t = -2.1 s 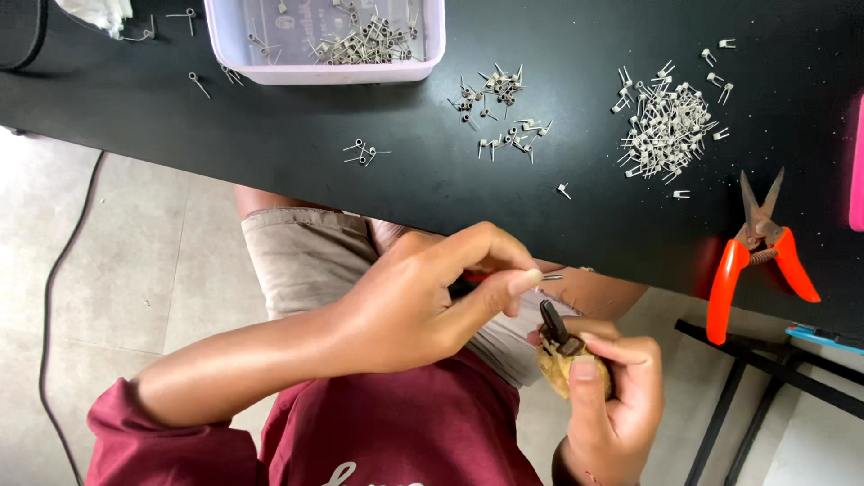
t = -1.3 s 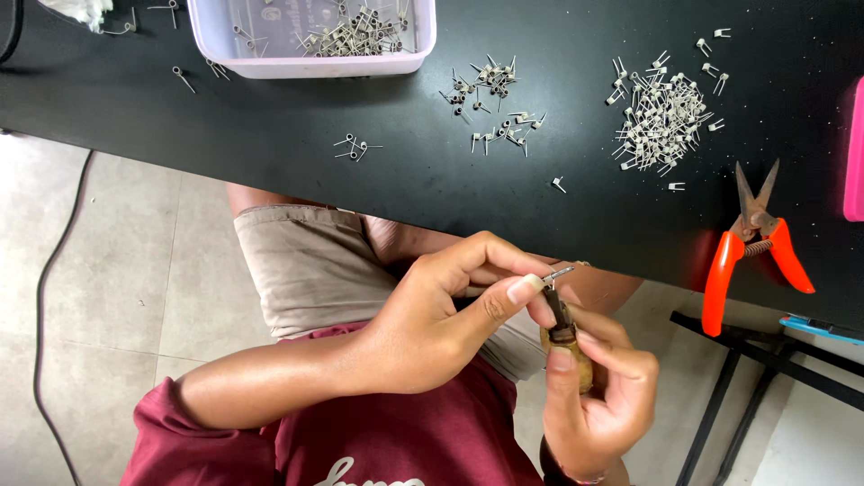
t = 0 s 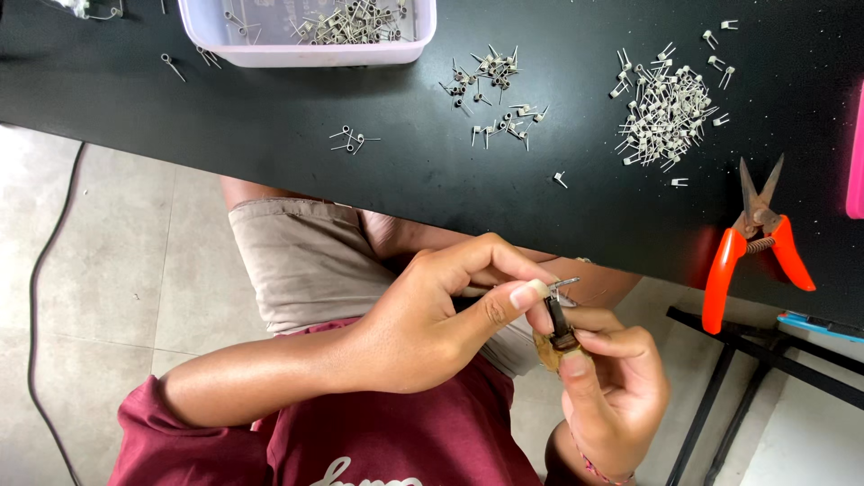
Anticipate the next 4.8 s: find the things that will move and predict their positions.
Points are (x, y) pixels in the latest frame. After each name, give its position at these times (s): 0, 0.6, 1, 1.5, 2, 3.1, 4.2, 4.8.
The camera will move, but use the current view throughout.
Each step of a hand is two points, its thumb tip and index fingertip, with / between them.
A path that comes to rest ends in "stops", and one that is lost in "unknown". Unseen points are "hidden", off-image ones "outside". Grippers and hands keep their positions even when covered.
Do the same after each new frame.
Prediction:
pliers with yellow-wrapped handles: (563, 344) (573, 346) (572, 346) (575, 351) (581, 355) (580, 345) (575, 341) (579, 348)
red and black screwdriver: (567, 282) (570, 265) (567, 268) (492, 272) (548, 309) (570, 293) (504, 282) (511, 290)
small wire coil: (555, 288) (558, 268) (558, 267) (552, 274) (564, 306) (562, 293) (558, 285) (567, 292)
left hand: (533, 293)/(548, 295) (544, 269)/(557, 252) (551, 276)/(555, 248) (535, 267)/(543, 258) (526, 297)/(568, 308) (547, 314)/(547, 296) (511, 275)/(550, 273) (529, 286)/(567, 276)
right hand: (572, 360)/(585, 349) (567, 359)/(596, 354) (567, 360)/(595, 360) (569, 362)/(596, 364) (581, 370)/(607, 357) (581, 354)/(604, 351) (573, 353)/(597, 350) (580, 361)/(603, 354)

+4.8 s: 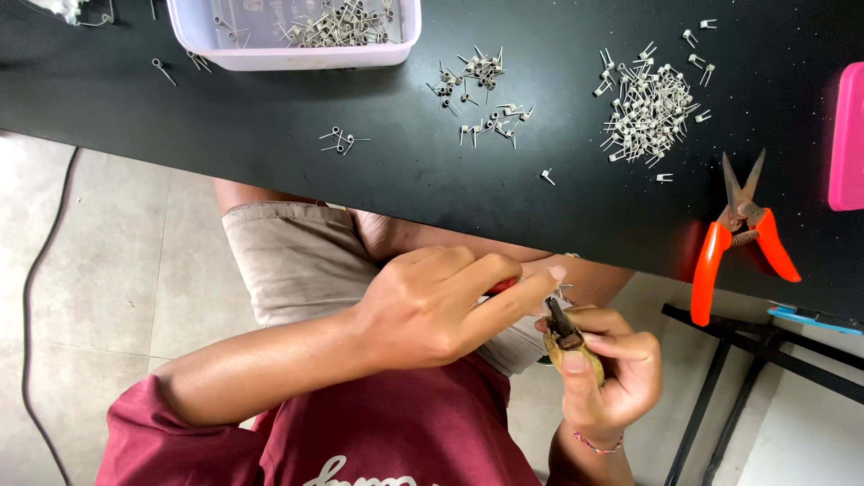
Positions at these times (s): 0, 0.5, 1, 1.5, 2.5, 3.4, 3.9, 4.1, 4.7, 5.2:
pliers with yellow-wrapped handles: (571, 343) (571, 347) (577, 362) (579, 360) (585, 382) (549, 389) (554, 382) (560, 383) (570, 371) (564, 386)
red and black screwdriver: (502, 286) (490, 285) (496, 287) (497, 284) (477, 365) (536, 393) (522, 388) (516, 391) (481, 335) (465, 355)
small wire coil: (558, 288) (552, 286) (563, 295) (563, 290) (561, 385) (519, 369) (513, 366) (514, 373) (529, 358) (531, 394)
left hand: (519, 282)/(555, 272) (532, 290)/(549, 245) (546, 294)/(547, 289) (546, 291)/(547, 292) (538, 390)/(551, 372) (516, 357)/(517, 373) (508, 357)/(514, 370) (507, 371)/(513, 377) (514, 354)/(528, 348) (522, 391)/(511, 390)
right hand: (572, 356)/(595, 348) (575, 357)/(595, 351) (582, 375)/(599, 367) (583, 373)/(602, 365) (609, 399)/(606, 371) (543, 417)/(566, 395) (556, 416)/(577, 391) (567, 411)/(576, 392) (572, 395)/(586, 364) (576, 399)/(580, 382)

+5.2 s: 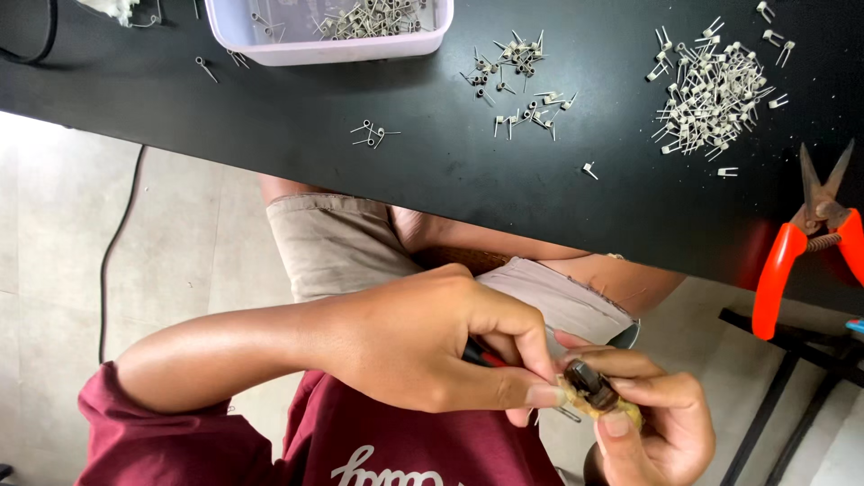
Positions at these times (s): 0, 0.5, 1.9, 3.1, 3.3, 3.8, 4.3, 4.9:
pliers with yellow-wrapped handles: (601, 397) (588, 391) (596, 381) outside outside outside (622, 477) (625, 448)
red and black screwdriver: (491, 359) (512, 324) (527, 320) (496, 377) (496, 375) (504, 378) (508, 361) (518, 347)
small wire coil: (560, 406) (594, 350) (621, 332) (532, 425) (536, 425) (545, 426) (552, 427) (556, 405)
left hand: (551, 403)/(539, 399) (572, 339)/(570, 349) (596, 330)/(577, 337) (511, 452)/(518, 413) (513, 451)/(504, 413) (532, 436)/(557, 421) (534, 412)/(557, 419) (549, 405)/(581, 394)
right hand: (613, 411)/(619, 393) (597, 411)/(621, 396) (606, 410)/(634, 396) (525, 480)/(611, 485) (526, 443)/(537, 455) (560, 436)/(593, 479) (573, 444)/(613, 446) (569, 414)/(611, 416)

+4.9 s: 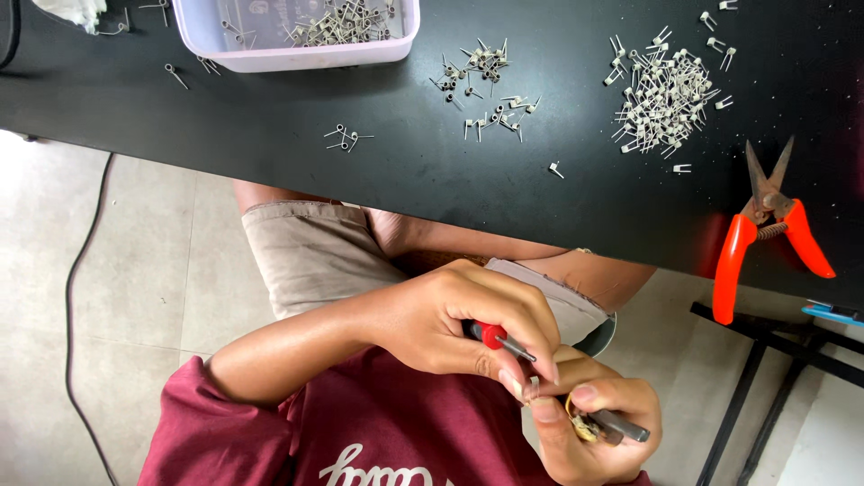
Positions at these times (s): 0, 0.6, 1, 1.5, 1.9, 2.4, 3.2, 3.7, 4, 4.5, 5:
pliers with yellow-wrapped handles: (594, 425) (590, 411) (607, 393) (526, 341) (545, 334) stops
red and black screwdriver: (491, 336) (489, 341) (475, 351) (484, 326) (510, 303) (571, 244) (583, 217) (590, 198) (566, 199) (632, 126) (485, 225)
orange-handled snips: (768, 217) (768, 217) (768, 217) (768, 217) (781, 210) (739, 285) (611, 272) (627, 267) (676, 281) (831, 224) (818, 170)
small wire coil: (531, 392) hidden hidden hidden hidden (651, 252) (668, 211) (676, 191) (647, 196) hidden hidden
left hand: (521, 389)/(553, 378) (521, 380)/(539, 378) (529, 367)/(541, 367) (547, 315)/(551, 332) (580, 292)/(582, 306) (637, 227)/(646, 247) (642, 189)/(656, 208) (656, 179)/(663, 189) (629, 189)/(640, 188) (627, 115)/(696, 71) (520, 208)/(571, 176)
right hand: (544, 402)/(583, 400) (523, 399)/(575, 392) (595, 433)/(604, 374) (508, 337)/(535, 293) (741, 232)/(811, 205) (745, 342)/(760, 282) (609, 321)/(642, 263) (640, 305)/(661, 235) (675, 325)/(724, 265) (786, 231)/outside (769, 189)/(767, 171)

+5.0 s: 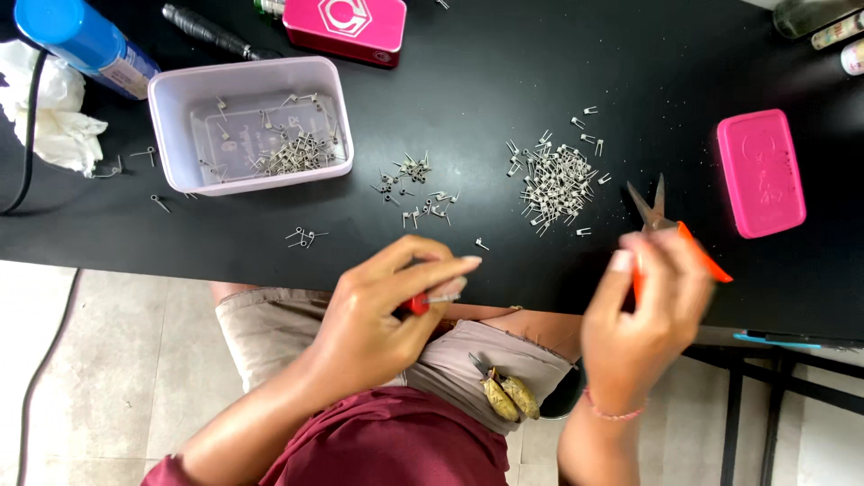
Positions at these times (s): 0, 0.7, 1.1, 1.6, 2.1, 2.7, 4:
red and black screwdriver: (419, 304) (403, 332) (403, 332) (403, 335) (401, 338) (401, 340) (440, 381)
small wire coil: hidden hidden hidden (550, 239) (549, 230) hidden (505, 379)
left hand: (447, 286)/(477, 260) (434, 315)/(459, 296) (437, 314)/(459, 297) (429, 315)/(456, 298) (427, 319)/(455, 302) (427, 322)/(454, 304) (466, 385)/(469, 379)
right hand: (635, 251)/(632, 237) (572, 244)/(559, 234) (562, 234)/(554, 213) (579, 254)/(570, 244) (573, 251)/(567, 239) (572, 218)/(581, 216) (521, 382)/(510, 374)

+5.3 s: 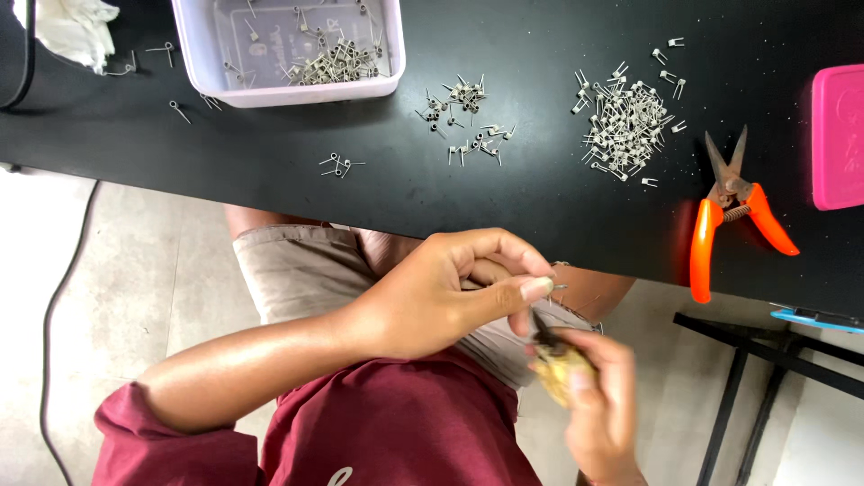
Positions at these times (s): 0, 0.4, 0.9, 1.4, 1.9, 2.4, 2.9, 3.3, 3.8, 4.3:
pliers with yellow-wrapped handles: (559, 362) (571, 343) (564, 332) (556, 344) (561, 346) (554, 336) (551, 350) (557, 345) stops
red and black screwdriver: (475, 285) (473, 281) (473, 276) (487, 273) (475, 282) (541, 270) (553, 284) (547, 278) (547, 276) (524, 280)
small wire coil: (553, 286) (543, 273) (541, 267) (535, 273) (532, 280) (535, 282) (546, 295) (541, 289) (540, 289) (548, 276)
left hand: (544, 288)/(546, 288) (529, 276)/(531, 274) (525, 270)/(537, 268) (502, 272)/(532, 264) (514, 284)/(534, 278) (513, 286)/(533, 277) (523, 295)/(538, 295) (519, 287)/(531, 293) (517, 284)/(528, 293) (532, 282)/(535, 261)
right hand: (575, 372)/(568, 338) (573, 353)/(594, 343) (561, 342)/(581, 347) (551, 354)/(573, 352) (569, 356)/(585, 346) (553, 350)/(574, 343) (580, 352)/(586, 342) (571, 358)/(581, 347) (563, 359)/(578, 349) (561, 355)/(588, 355)

